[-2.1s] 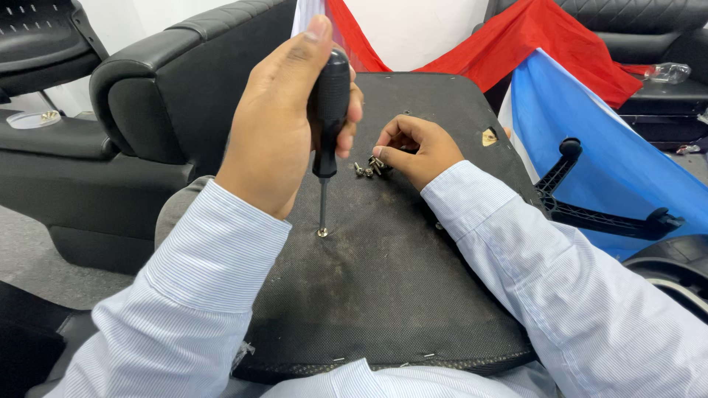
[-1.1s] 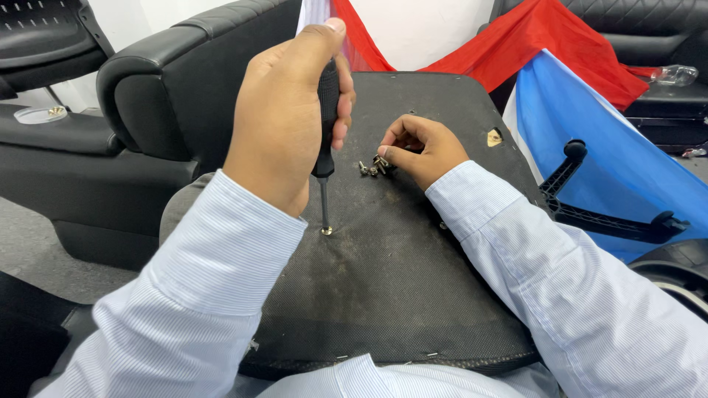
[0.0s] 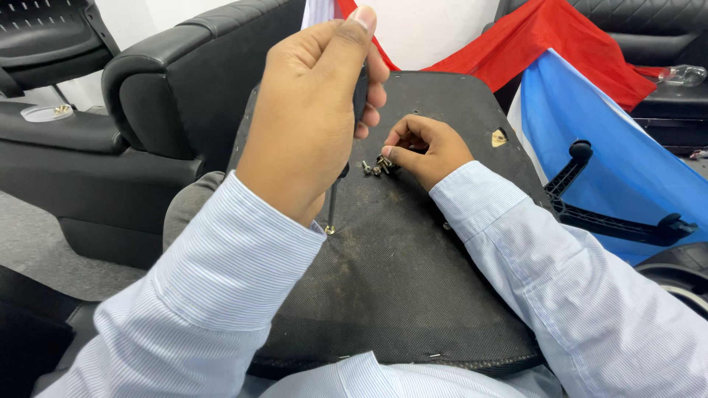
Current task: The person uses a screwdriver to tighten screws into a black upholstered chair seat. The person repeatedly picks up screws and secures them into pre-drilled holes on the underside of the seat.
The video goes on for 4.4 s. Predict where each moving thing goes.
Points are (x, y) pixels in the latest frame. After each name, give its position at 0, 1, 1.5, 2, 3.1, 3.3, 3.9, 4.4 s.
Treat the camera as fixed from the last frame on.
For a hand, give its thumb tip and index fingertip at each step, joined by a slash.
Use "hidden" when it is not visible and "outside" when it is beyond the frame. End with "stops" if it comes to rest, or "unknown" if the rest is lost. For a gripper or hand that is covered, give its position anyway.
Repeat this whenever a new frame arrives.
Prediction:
black-handled screwdriver: (347, 149) (333, 153) (337, 149) (324, 147) (316, 137) (335, 143) (316, 137) (303, 126)
left hand: (359, 18)/(378, 85) (384, 36)/(362, 97) outside/(366, 92) (388, 50)/(346, 100) (331, 1)/(329, 74) (362, 4)/(370, 92) (341, 29)/(330, 73) (310, 14)/(307, 62)

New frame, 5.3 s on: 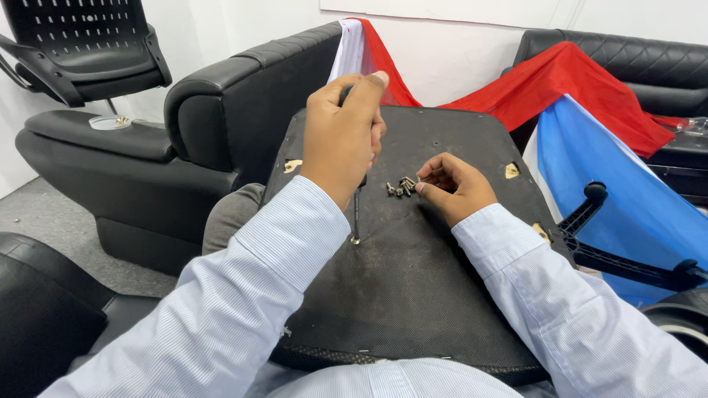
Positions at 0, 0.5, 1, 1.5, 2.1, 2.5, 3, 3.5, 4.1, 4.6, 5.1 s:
silver screw: (419, 180) (419, 181) (420, 180) (422, 183) (439, 164) (425, 229) (425, 229) (425, 229) (426, 263) (460, 101) (447, 122)
left hand: (380, 74)/(370, 119) (370, 80)/(363, 116) (410, 84)/(391, 124) (407, 81)/(393, 136) (392, 88)/(381, 130) (393, 89)/(380, 132) (406, 97)/(387, 138) (380, 83)/(378, 130) (374, 72)/(374, 122) (400, 84)/(387, 129) (402, 77)/(390, 125)
right hand: (419, 187)/(422, 180) (418, 188)/(422, 180) (418, 188)/(422, 180) (421, 190)/(425, 184) (448, 169)/(450, 149) (442, 175)/(443, 168) (396, 289)/(405, 264) (399, 272)/(447, 255) (428, 274)/(422, 257) (461, 86)/(457, 88) (449, 120)/(446, 121)

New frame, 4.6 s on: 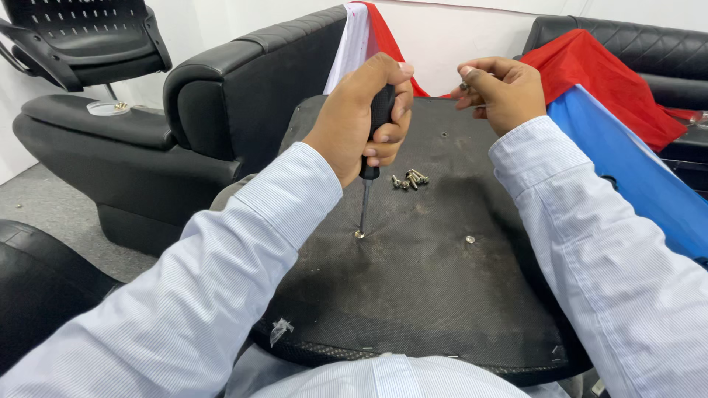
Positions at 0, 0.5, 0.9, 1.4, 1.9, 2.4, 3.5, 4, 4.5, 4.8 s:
black-handled screwdriver: (372, 158) (373, 151) (357, 155) (374, 163) (372, 112) (411, 83) (435, 54) (448, 59) (453, 65) (457, 69)
silver screw: (464, 87) (450, 109) (447, 116) (443, 124) (441, 128) stops
left hand: (406, 64)/(392, 112) (410, 55)/(395, 108) (371, 59)/(366, 112) (412, 73)/(399, 125) (377, 11)/(390, 62) (423, 17)/(428, 26) outside/(429, 12) (457, 9)/(459, 35) (470, 7)/(468, 42) (473, 8)/(479, 33)
right hand: (467, 71)/(462, 73) (452, 107)/(449, 108) (463, 113)/(464, 116) (451, 117)/(451, 115) (447, 121)/(447, 118) (445, 126)/(446, 122) (446, 127)/(445, 120) (445, 126)/(443, 121) (443, 126)/(440, 121) (447, 121)/(444, 116)

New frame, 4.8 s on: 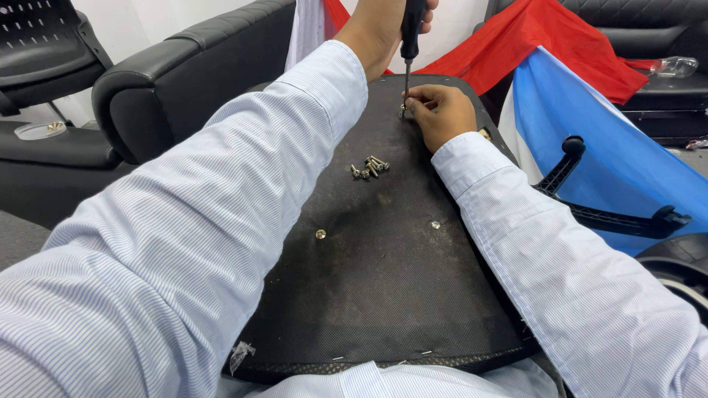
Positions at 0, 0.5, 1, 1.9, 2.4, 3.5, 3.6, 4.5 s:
black-handled screwdriver: (410, 46) (411, 41) (418, 46) (407, 46) (416, 46) (403, 40) stops
left hand: outside/(428, 5) outside outside/(430, 2) outside/(421, 17) outside/(432, 18) outside/(415, 5) stops

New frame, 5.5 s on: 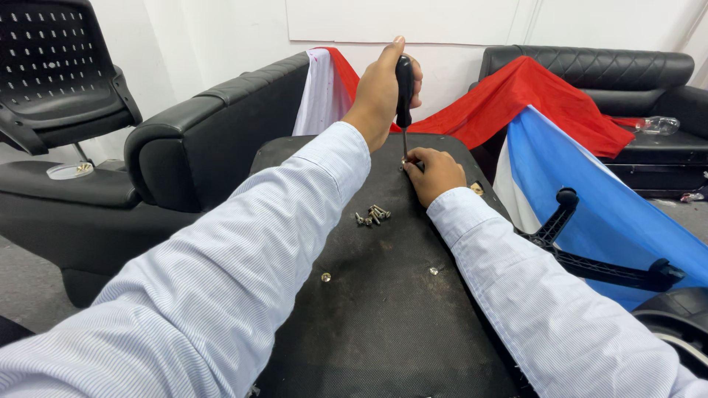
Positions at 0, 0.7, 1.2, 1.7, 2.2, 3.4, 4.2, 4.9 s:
black-handled screwdriver: (404, 108) (429, 111) (430, 112) (413, 118) (414, 110) (420, 112) (434, 104) (426, 116)
left hand: (399, 37)/(418, 76) (432, 36)/(444, 103) (458, 50)/(436, 94) (452, 44)/(433, 77) (419, 22)/(426, 77) (429, 32)/(439, 85) (447, 40)/(460, 72) (443, 33)/(451, 92)
right hand: (407, 164)/(407, 160) (405, 164)/(406, 157) (406, 166)/(406, 158) (406, 166)/(407, 159) (406, 166)/(408, 155) (449, 171)/(495, 173) (457, 170)/(489, 192) (445, 179)/(483, 195)

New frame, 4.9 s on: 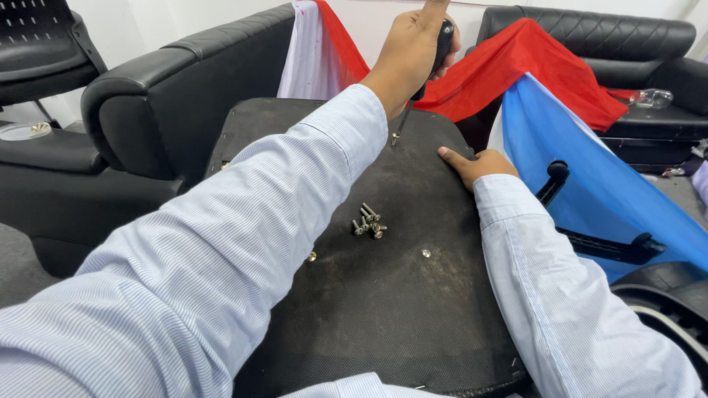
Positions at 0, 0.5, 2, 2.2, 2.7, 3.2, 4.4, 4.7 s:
black-handled screwdriver: (423, 81) (436, 67) (413, 61) (416, 61) (416, 64) (422, 66) (416, 70) (424, 71)
left hand: outside/(449, 54) outside/(461, 31) outside/(431, 17) outside/(431, 15) outside/(434, 35) outside/(447, 25) (424, 10)/(431, 40) (439, 11)/(446, 37)
right hand: (438, 152)/(475, 168) (416, 129)/(438, 108) (402, 135)/(408, 129) stops

